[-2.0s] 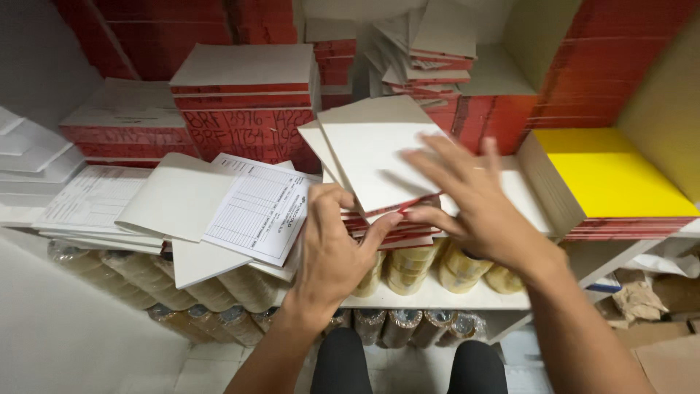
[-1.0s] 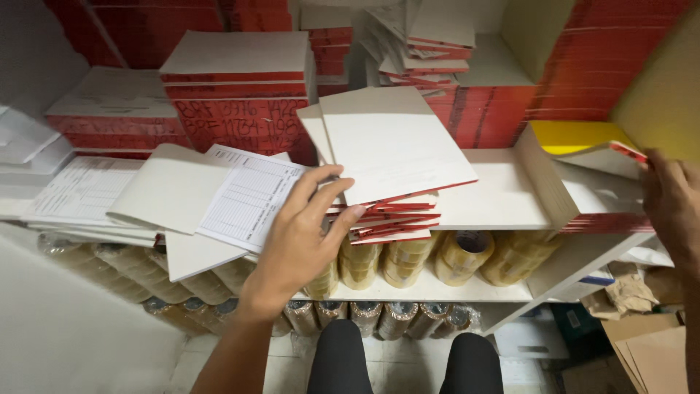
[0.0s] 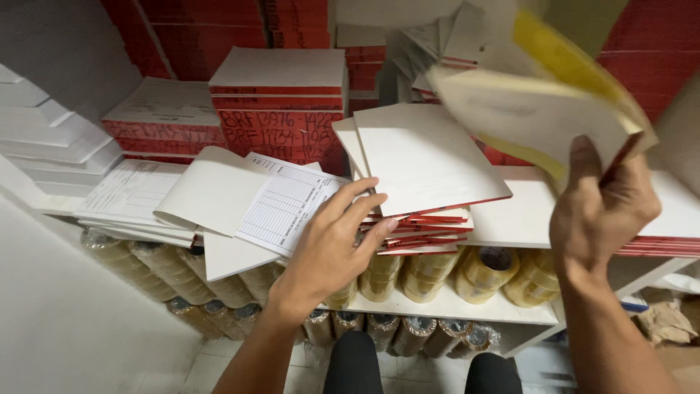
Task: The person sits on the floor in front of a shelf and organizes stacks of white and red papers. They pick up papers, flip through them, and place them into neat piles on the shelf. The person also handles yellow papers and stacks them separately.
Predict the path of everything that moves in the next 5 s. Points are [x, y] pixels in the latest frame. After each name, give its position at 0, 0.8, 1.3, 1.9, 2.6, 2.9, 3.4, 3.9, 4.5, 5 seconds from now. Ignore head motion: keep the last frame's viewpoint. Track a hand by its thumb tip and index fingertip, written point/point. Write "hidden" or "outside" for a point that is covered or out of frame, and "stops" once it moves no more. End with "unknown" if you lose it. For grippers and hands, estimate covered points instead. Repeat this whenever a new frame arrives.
yellow-covered booklet with red spine: [541, 104] [541, 102] [415, 147] [360, 132] stops
white and yellow booklet with red spine: [669, 213] [669, 213] [669, 213] [669, 213] [658, 179] [696, 129] [442, 149] [429, 151] [429, 151] hidden
white and yellow booklet with red spine: hidden hidden hidden hidden hidden [683, 196] [683, 196] [683, 196] [645, 114] [441, 135]
left hand: [394, 230]/[387, 202] [426, 215]/[419, 193] [400, 205]/[384, 184] [411, 233]/[394, 187] [399, 222]/[390, 187] [399, 219]/[391, 186] [416, 244]/[398, 169] [380, 213]/[391, 186] [393, 225]/[394, 191] [399, 220]/[394, 185]
right hand: [588, 147]/[589, 159] [607, 135]/[620, 127] [456, 221]/[439, 169] [594, 232]/[609, 187] [693, 208]/[687, 211] outside [443, 239]/[450, 185] [662, 243]/[653, 229] [667, 153]/[641, 149] [505, 220]/[514, 174]

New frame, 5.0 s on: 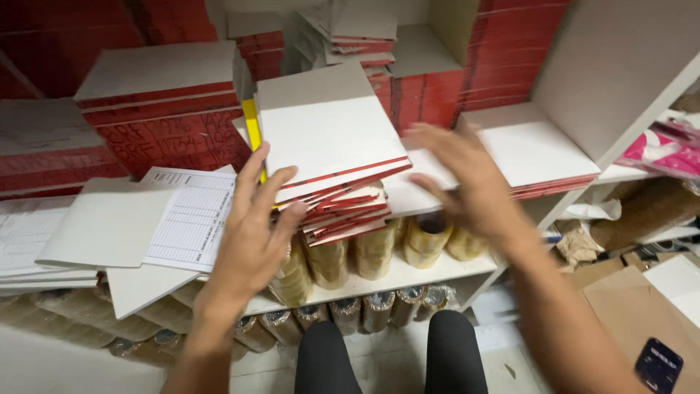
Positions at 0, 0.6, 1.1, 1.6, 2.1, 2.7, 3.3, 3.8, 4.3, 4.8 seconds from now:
white and yellow booklet with red spine: [527, 144] [523, 140] [567, 68] [342, 97] [318, 122] [324, 126] [324, 126] [324, 126] hidden hidden
printed form booklet with red spine: hidden hidden [524, 151] [524, 151] [524, 151] [524, 151] [525, 122] [332, 101] [315, 124] [315, 124]
left hand: [301, 212]/[298, 177] [294, 215]/[287, 181] [333, 193]/[324, 151] [285, 160]/[320, 138] [286, 133]/[289, 117] [326, 167]/[318, 137] [292, 173]/[295, 146] [292, 179]/[236, 101] [276, 172]/[268, 144] [288, 179]/[277, 147]
right hand: [414, 191]/[411, 145] [559, 179]/[556, 170] [648, 105]/[620, 106] [399, 145]/[387, 132] [346, 175]/[340, 145] [551, 180]/[546, 168] [551, 147]/[555, 165] [365, 136]/[349, 113] [502, 198]/[497, 147] [550, 190]/[537, 169]

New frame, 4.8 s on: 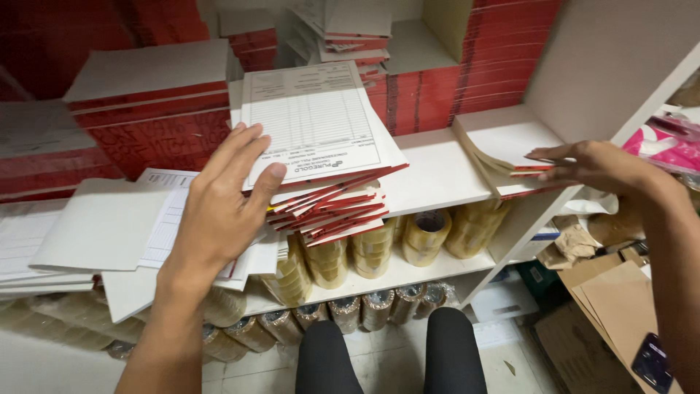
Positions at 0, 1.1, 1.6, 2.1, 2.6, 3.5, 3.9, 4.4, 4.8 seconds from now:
white and yellow booklet with red spine: [509, 140] [304, 110] [304, 120] [304, 120] [304, 120] hidden hidden hidden hidden
white and yellow booklet with red spine: hidden [512, 148] [512, 148] [513, 139] [545, 75] [318, 96] stops
white and yellow booklet with red spine: hidden hidden hidden hidden [509, 160] [509, 160] [509, 160] [531, 121] [391, 39]
left hand: [281, 176]/[270, 144] [298, 188]/[248, 108] [292, 194]/[268, 151] [291, 196]/[272, 156] [294, 197]/[273, 151] [290, 187]/[272, 131] [291, 188]/[273, 133] [289, 191]/[272, 135] [292, 188]/[270, 128]
right hand: [546, 184]/[534, 163] [335, 171]/[319, 145] [517, 208]/[517, 167] [547, 179]/[543, 167] [610, 78]/[589, 109] [441, 175]/[437, 131] [528, 203]/[522, 165] [579, 122]/[582, 150] [450, 79]/[426, 77]

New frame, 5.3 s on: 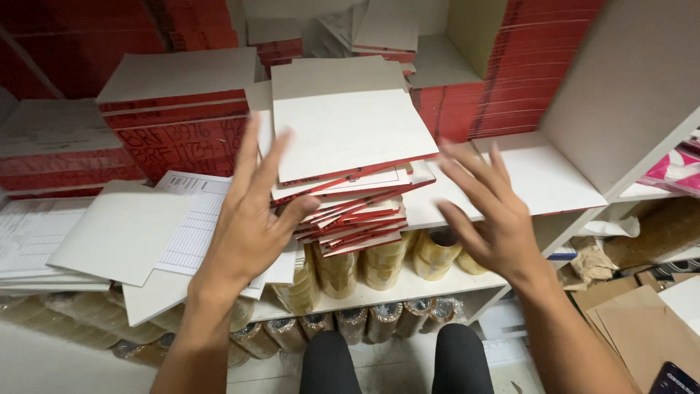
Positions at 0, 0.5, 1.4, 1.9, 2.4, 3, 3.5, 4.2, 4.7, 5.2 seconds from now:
printed form pad: [197, 222] [197, 222] [197, 222] [197, 222] [197, 222] [197, 222] [184, 230] [139, 253] stops
blank cream cover sheet: [120, 232] [120, 232] [120, 232] [110, 254] [15, 252] outside outside [9, 262] stops
left hand: [315, 207]/[287, 134] [358, 363]/[344, 338] outside [101, 308]/[113, 281] [67, 259]/[58, 252] [95, 247]/[112, 267] [108, 245]/[93, 240] outside/[8, 299] unknown
right hand: [440, 216]/[442, 177] [447, 384]/[448, 367] outside [377, 389]/[369, 371] [374, 390]/[368, 373] outside/[358, 380] [378, 392]/[374, 376] outside/[391, 391] [443, 375]/[437, 359] [524, 325]/[513, 310]

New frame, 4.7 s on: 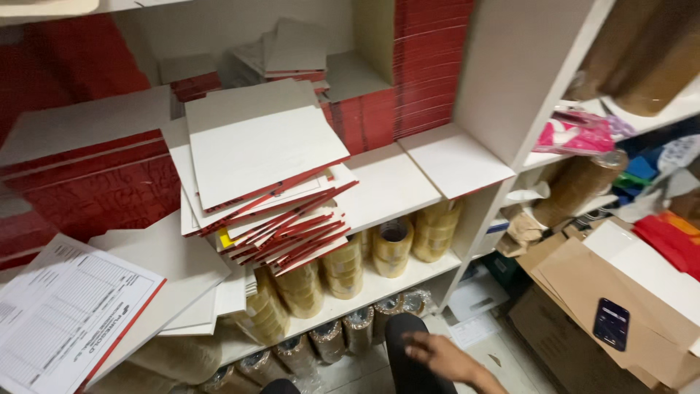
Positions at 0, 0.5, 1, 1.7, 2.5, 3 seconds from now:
white and yellow booklet with red spine: [454, 159] [454, 159] [449, 155] [456, 112] [235, 120] [236, 93]
right hand: [408, 358]/[402, 345] [463, 289]/[453, 280] [478, 190]/[468, 165] [492, 104]/[501, 136] [236, 184]/[234, 158] [371, 155]/[363, 131]

